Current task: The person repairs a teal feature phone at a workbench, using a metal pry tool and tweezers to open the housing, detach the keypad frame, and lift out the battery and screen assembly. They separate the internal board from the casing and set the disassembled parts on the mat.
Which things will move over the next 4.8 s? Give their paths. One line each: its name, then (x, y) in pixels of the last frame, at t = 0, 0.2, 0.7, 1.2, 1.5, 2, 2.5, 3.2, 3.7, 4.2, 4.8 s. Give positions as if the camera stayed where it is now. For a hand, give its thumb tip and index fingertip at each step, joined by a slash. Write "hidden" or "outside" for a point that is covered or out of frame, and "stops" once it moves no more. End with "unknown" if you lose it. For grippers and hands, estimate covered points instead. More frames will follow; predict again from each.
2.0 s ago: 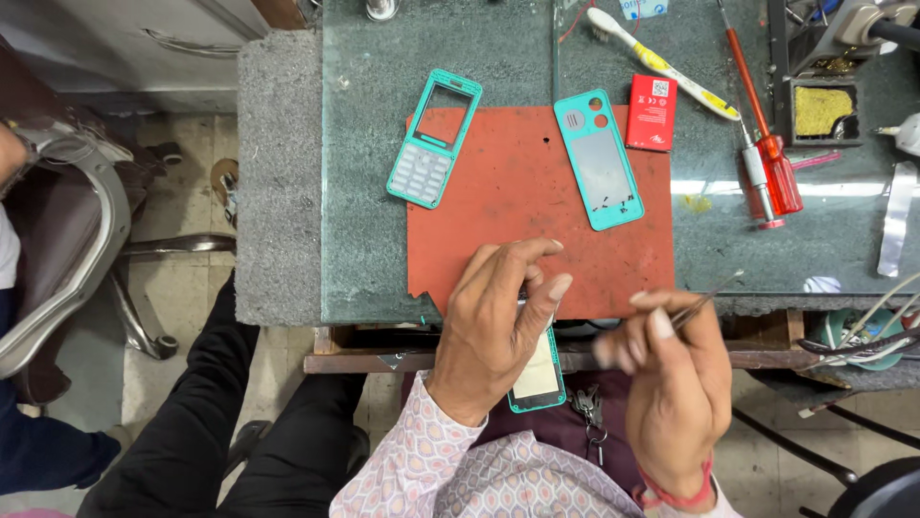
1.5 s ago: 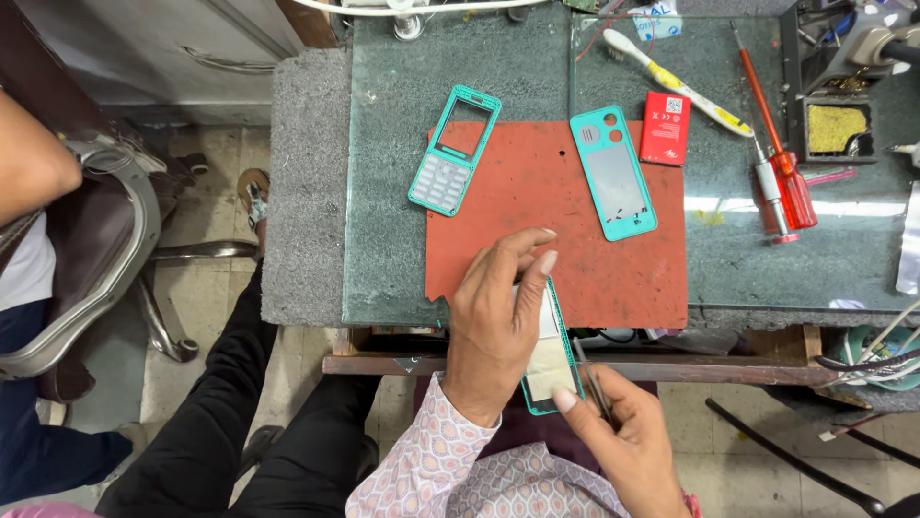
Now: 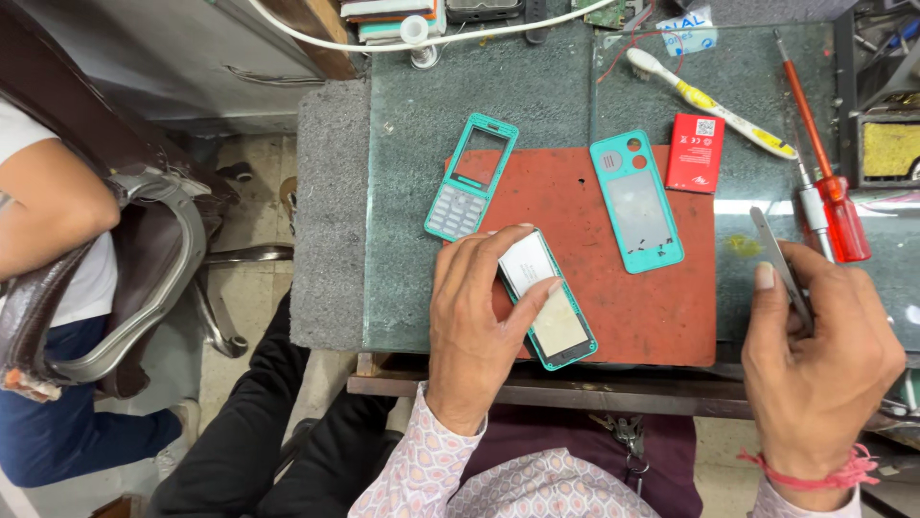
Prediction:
teal phone chassis with white display panel: (546, 298) (545, 299) (545, 299) (547, 299) (547, 300) (547, 300) (545, 302) (546, 305) (542, 303) (557, 326) (545, 311)
metal tweezers: (782, 269) (783, 268) (770, 261) (769, 258) (769, 259) (769, 258) (769, 262) (763, 272) stops
beige foil tape sheet: (556, 324) (556, 322) (554, 320) (554, 318) (554, 318) (554, 320) (553, 320) (555, 326) (551, 324) (578, 338) (571, 304)
left hand: (552, 286)/(524, 230) (554, 281)/(525, 233) (547, 268)/(523, 241) (546, 262)/(532, 245) (544, 257)/(531, 243) (531, 249)/(526, 242) (538, 276)/(529, 233) (527, 318)/(502, 251) (513, 281)/(486, 221) (536, 369)/(582, 292) (559, 350)/(550, 274)
right hand: (772, 274)/(785, 264) (770, 268)/(784, 252) (767, 278)/(771, 265) (767, 270)/(776, 263) (769, 273)/(776, 263) (768, 275)/(776, 265) (767, 287)/(776, 267) (748, 286)/(769, 264) (538, 377)/(598, 316) (588, 381)/(612, 316) (779, 315)/(811, 291)

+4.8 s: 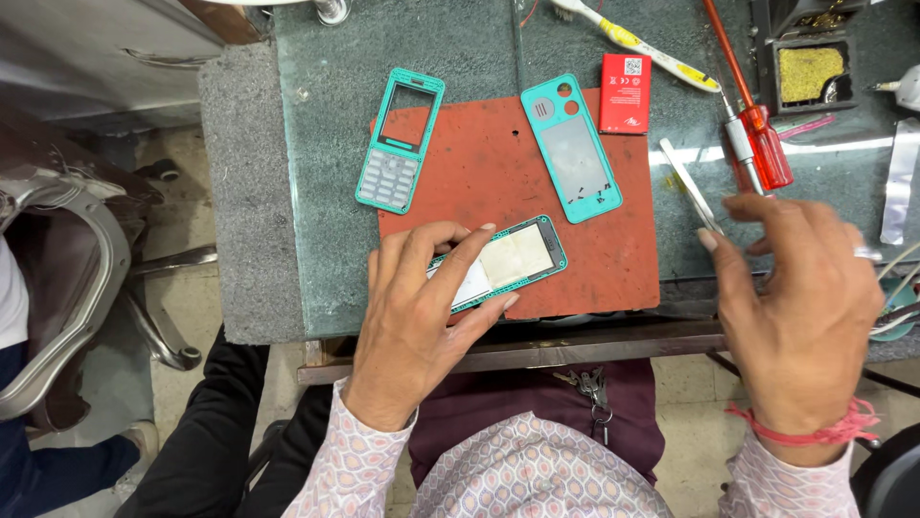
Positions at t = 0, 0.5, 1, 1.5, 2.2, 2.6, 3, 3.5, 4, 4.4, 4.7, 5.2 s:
teal phone chassis with white display panel: (489, 266) (489, 263) (490, 262) (490, 262) (491, 262) (491, 269) (497, 281) stops
metal tweezers: (694, 197) (734, 225) (647, 307) (651, 301) (641, 314) (649, 310) (718, 218) (683, 172) stops
left hand: (507, 305)/(489, 227) (510, 298)/(490, 228) (513, 294)/(495, 229) (511, 297)/(505, 237) (513, 296)/(506, 236) (514, 300)/(511, 243) (522, 307)/(501, 229) (528, 305)/(493, 218) (531, 299)/(497, 222) (534, 297)/(500, 218) (533, 297)/(498, 220) (525, 300)/(494, 224)
right hand: (713, 241)/(739, 212) (717, 239)/(727, 227) (588, 281)/(594, 265) (586, 280)/(587, 262) (575, 279)/(578, 262) (573, 294)/(574, 274) (700, 209)/(711, 247) (551, 276)/(575, 256) (548, 261)/(593, 276) (543, 266)/(589, 285) (547, 266)/(591, 273) (529, 256)/(573, 238)

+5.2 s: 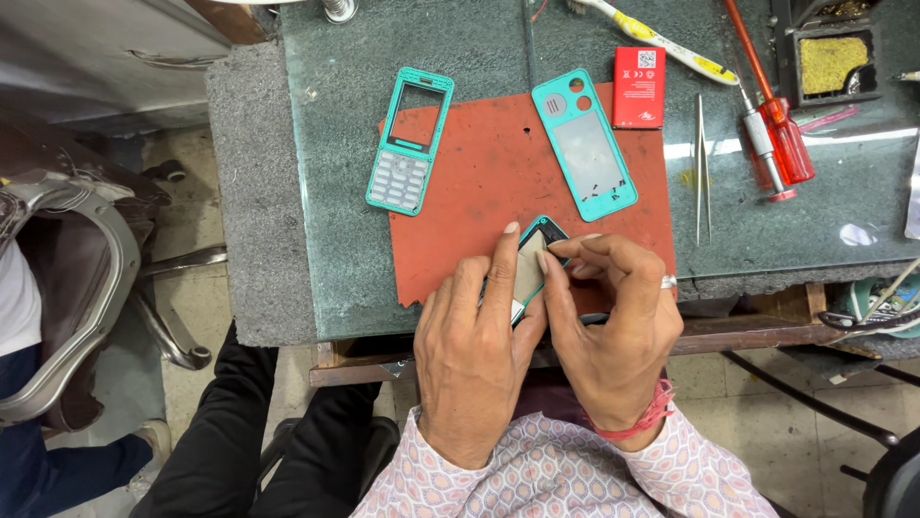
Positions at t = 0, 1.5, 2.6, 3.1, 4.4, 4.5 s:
beige foil tape sheet: (529, 266) (522, 274) (530, 276) (530, 276) (522, 280) (513, 278)
left hand: (541, 301)/(509, 224) (541, 305)/(509, 223) (543, 303)/(508, 222) (544, 302)/(512, 221) (530, 322)/(494, 242) (527, 320)/(486, 250)
right hand: (545, 257)/(592, 238) (539, 247)/(565, 228) (564, 267)/(594, 281) (560, 264)/(580, 243) (560, 267)/(583, 242) (547, 275)/(567, 244)

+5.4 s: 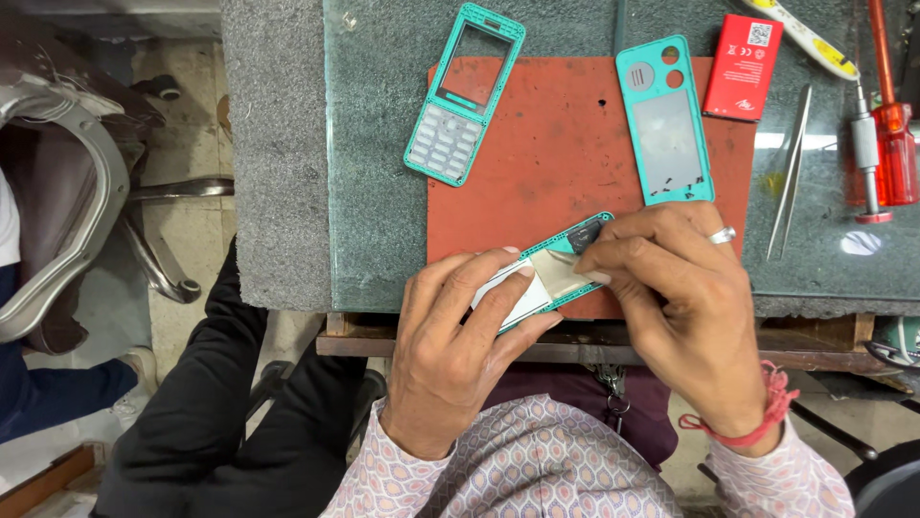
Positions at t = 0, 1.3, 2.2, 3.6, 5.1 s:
right hand: (609, 267)/(590, 261) (589, 261)/(571, 249) (572, 296)/(562, 257) (597, 280)/(566, 253) (582, 280)/(577, 241)

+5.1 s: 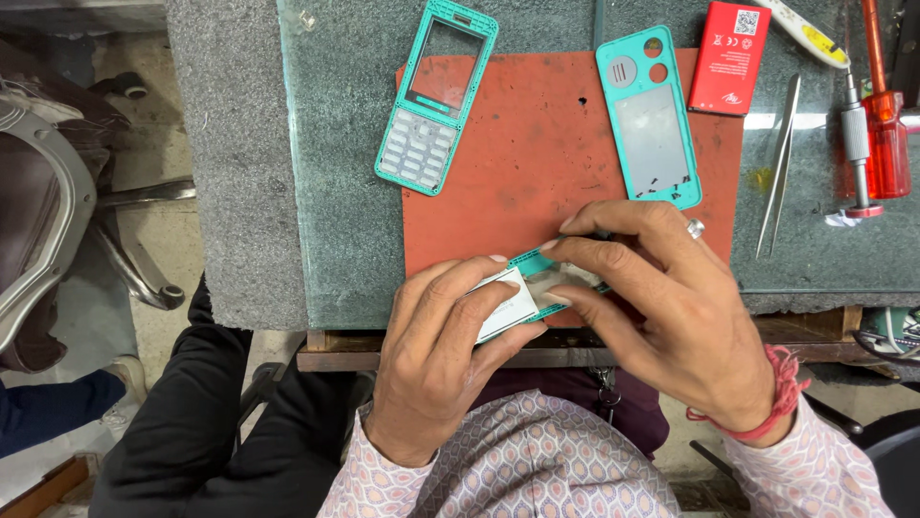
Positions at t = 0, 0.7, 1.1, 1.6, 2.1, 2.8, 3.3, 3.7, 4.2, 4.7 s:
beige foil tape sheet: (558, 282) (566, 284) (562, 286) (553, 289) (567, 279) (568, 299) (597, 291) (744, 252) (758, 324) (599, 411)
black plastic speaker cover: hidden hidden hidden (572, 244) (577, 247) (579, 251) (587, 251) (588, 260) stops
left hand: (537, 331)/(508, 283) (534, 327)/(508, 284) (535, 326)/(508, 283) (537, 327)/(510, 283) (532, 328)/(506, 282) (534, 326)/(509, 283) (534, 325)/(509, 285) (534, 324)/(509, 284) (558, 354)/(511, 279) (591, 424)/(601, 403)
right hand: (567, 292)/(560, 253) (540, 287)/(548, 266) (545, 292)/(554, 272) (559, 300)/(566, 281) (576, 308)/(587, 293) (576, 336)/(591, 323) (617, 313)/(632, 304) (782, 262)/(804, 258) (795, 328)/(798, 315) (612, 413)/(612, 384)

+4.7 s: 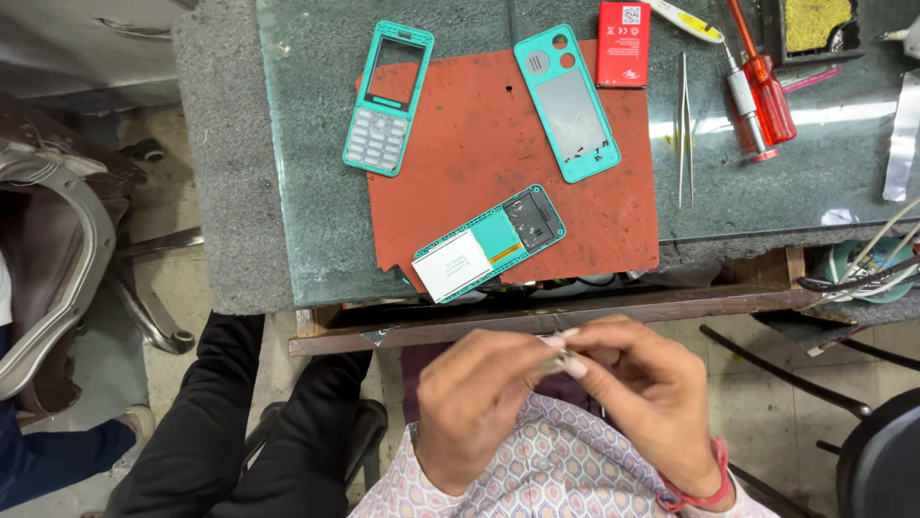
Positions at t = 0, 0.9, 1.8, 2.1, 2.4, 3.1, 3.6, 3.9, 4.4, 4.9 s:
teal phone chassis with white display panel: (487, 245) (487, 245) (487, 245) (487, 245) (487, 245) (494, 207) stops
metal tweezers: (684, 129) (684, 129) (680, 130) (742, 115) (664, 149) (660, 228) (641, 247) (609, 298) (654, 271) (601, 219)
teal phone back cover: (566, 104) (566, 104) (566, 104) (566, 104) (562, 96) (551, 73) stops
black plastic speaker cover: (532, 219) (532, 219) (532, 219) (532, 219) (532, 219) (539, 189) stops
left hand: (546, 364)/(549, 337) (346, 137)/(315, 131) (334, 130)/(297, 98) (329, 119)/(288, 78) (590, 381)/(600, 318) (504, 246)/(484, 152) (511, 242)/(492, 161) (510, 244)/(492, 167) (510, 242)/(492, 168) (504, 247)/(492, 155)
right hand: (576, 368)/(572, 338) (776, 422)/(719, 376) (689, 163)/(712, 141) (667, 165)/(678, 156) (613, 166)/(614, 165) (600, 224)/(608, 207) (590, 227)/(592, 212) (574, 253)/(569, 237) (608, 225)/(625, 208) (538, 219)/(570, 192)

